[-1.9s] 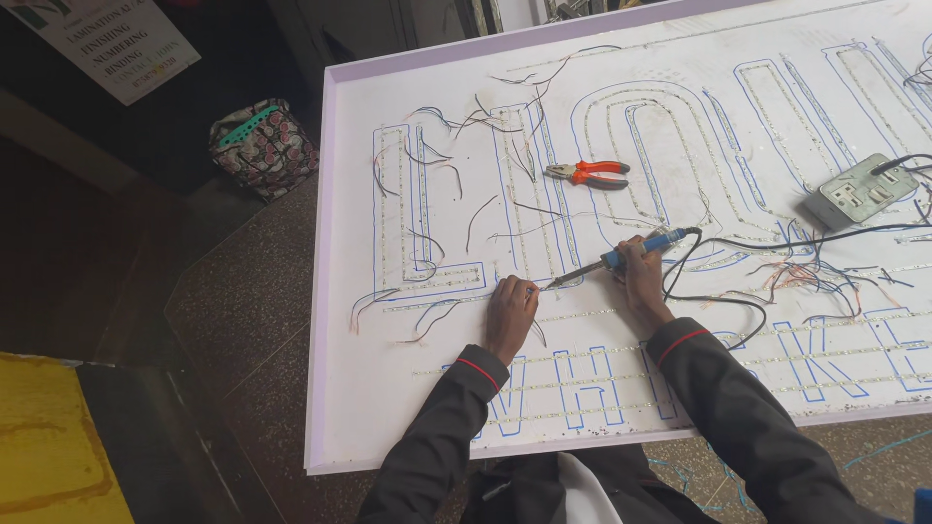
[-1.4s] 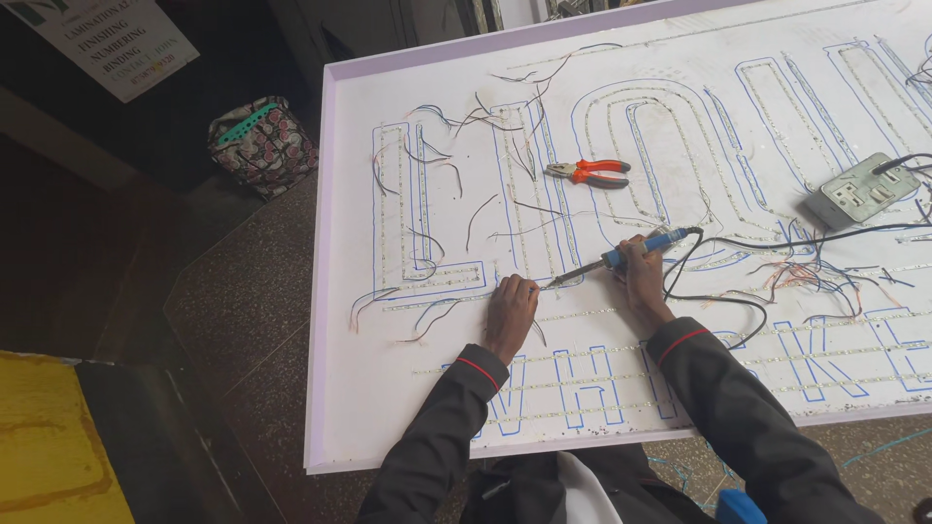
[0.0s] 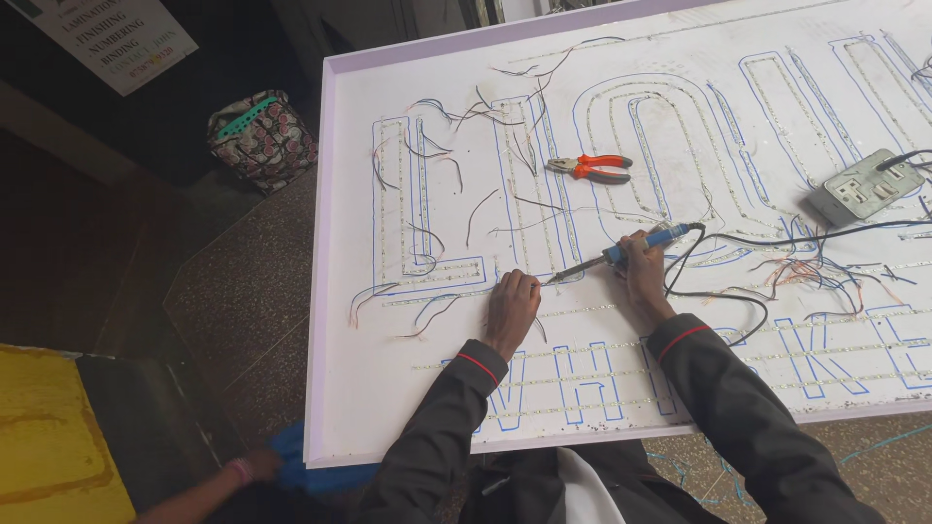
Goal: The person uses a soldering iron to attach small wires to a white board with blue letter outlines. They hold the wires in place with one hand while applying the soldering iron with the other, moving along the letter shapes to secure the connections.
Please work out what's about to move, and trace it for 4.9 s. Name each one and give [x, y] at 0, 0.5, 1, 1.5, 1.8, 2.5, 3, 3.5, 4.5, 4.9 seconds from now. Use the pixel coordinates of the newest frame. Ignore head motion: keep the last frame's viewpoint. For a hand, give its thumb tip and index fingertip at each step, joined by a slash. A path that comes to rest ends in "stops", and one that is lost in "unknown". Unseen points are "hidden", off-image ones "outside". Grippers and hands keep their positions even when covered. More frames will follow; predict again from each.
blue-handled soldering iron: [619, 252] [619, 252] [621, 252] [620, 252] [621, 253] [783, 296] [800, 298] [800, 302] [803, 303] [715, 283]
left hand: [536, 287]/[536, 287] [536, 287]/[536, 286] [536, 287]/[535, 286] [536, 288]/[536, 286] [536, 288]/[535, 287] [534, 289]/[535, 289] [516, 339]/[523, 342] [522, 337]/[509, 306] [483, 386]/[488, 385] [506, 373]/[516, 357]
right hand: [623, 237]/[622, 246] [624, 237]/[623, 246] [626, 237]/[625, 247] [626, 238]/[623, 246] [627, 238]/[625, 247] [807, 290]/[799, 303] [822, 293]/[810, 306] [820, 295]/[811, 311] [824, 298]/[814, 316] [726, 300]/[726, 288]

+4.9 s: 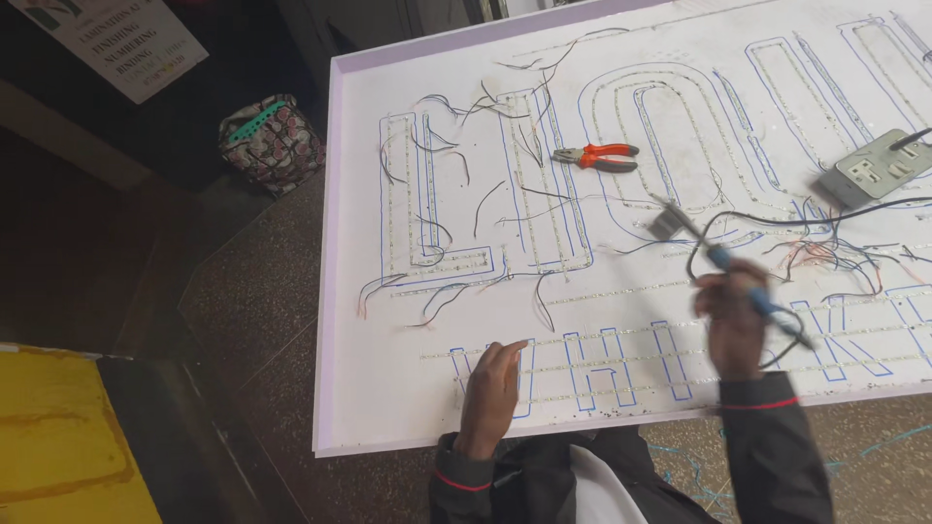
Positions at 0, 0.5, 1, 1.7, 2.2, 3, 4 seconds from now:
blue-handled soldering iron: [725, 263] [572, 323] [565, 331] [571, 321] [599, 236] [581, 219] [577, 218]
thin piece of solder wire: hidden [550, 354] [543, 365] [556, 347] [490, 234] [502, 227] [500, 227]
left hand: [517, 357]/[526, 342] [546, 359]/[555, 361] [553, 362]/[555, 352] [553, 353]/[556, 354] [479, 242]/[487, 237] [492, 229]/[492, 233] [495, 231]/[493, 232]
right hand: [737, 280]/[737, 268] [556, 363]/[570, 356] [567, 363]/[562, 356] [571, 357]/[568, 351] [616, 226]/[601, 232] [589, 206]/[583, 218] [588, 206]/[580, 216]

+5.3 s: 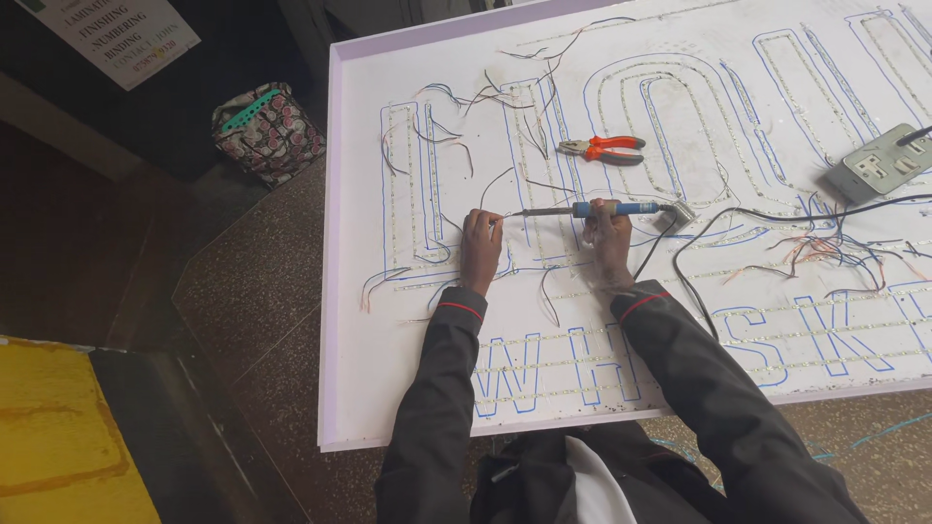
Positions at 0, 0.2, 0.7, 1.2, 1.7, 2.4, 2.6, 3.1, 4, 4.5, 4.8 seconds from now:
blue-handled soldering iron: [587, 210] [585, 210] [594, 208] [612, 192] [673, 283] [627, 314] [598, 326] [606, 327] [584, 340] stops
thin piece of solder wire: [507, 217] [506, 218] [484, 204] [495, 339] [418, 357] [497, 371] [498, 371] [492, 354] [499, 368] stops
left hand: [500, 221]/[499, 221] [500, 221]/[499, 222] [477, 208]/[479, 204] [487, 346]/[489, 344] [410, 367]/[410, 360] [491, 378]/[491, 376] [493, 376]/[494, 377] [485, 359]/[487, 360] [493, 369]/[493, 370] stops
right hand: [599, 197]/[590, 207] [597, 197]/[590, 206] [609, 196]/[599, 203] [622, 187]/[619, 181] [685, 276]/[683, 282] [642, 307]/[631, 312] [607, 315]/[601, 330] [616, 314]/[606, 322] [587, 329]/[582, 337] stops

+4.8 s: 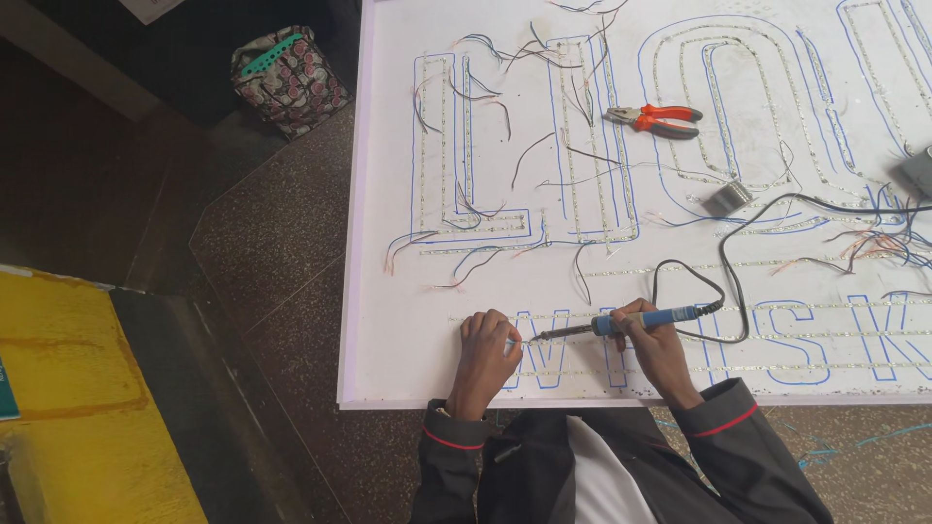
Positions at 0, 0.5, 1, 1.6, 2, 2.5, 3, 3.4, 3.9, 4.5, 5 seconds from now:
blue-handled soldering iron: [613, 323] [612, 324] [613, 324] [622, 316] [635, 310] [638, 310] [641, 311] [657, 306] [665, 310] [688, 297] [702, 298]
left hand: [515, 344]/[516, 346] [516, 345]/[516, 346] [516, 345]/[515, 347] [514, 344]/[514, 346] [514, 344]/[514, 345] [513, 346]/[513, 347] [513, 349]/[514, 347] [514, 342]/[513, 339] [514, 341]/[507, 330] [434, 147]/[436, 143] [426, 128]/[427, 130]
right hand: [618, 313]/[612, 320] [618, 312]/[612, 319] [617, 312]/[611, 321] [629, 302]/[621, 311] [648, 300]/[637, 303] [651, 298]/[639, 305] [653, 298]/[641, 305] [671, 294]/[662, 299] [677, 298]/[665, 301] [705, 290]/[691, 288] [725, 293]/[707, 289]

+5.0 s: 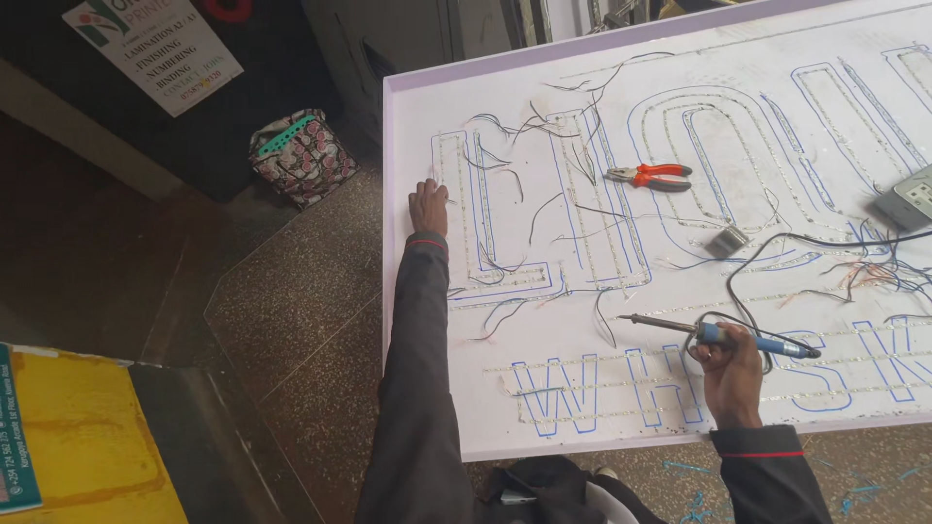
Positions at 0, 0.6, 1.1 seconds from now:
blue-handled soldering iron: [714, 333] [704, 333] [689, 343]
short red and black wire: [433, 178] [487, 244] [489, 275]
left hand: [443, 197]/[445, 199] [493, 239]/[485, 251] [484, 277]/[487, 269]
right hand: [733, 327]/[716, 325] [723, 325]/[708, 323] [703, 333]/[689, 335]

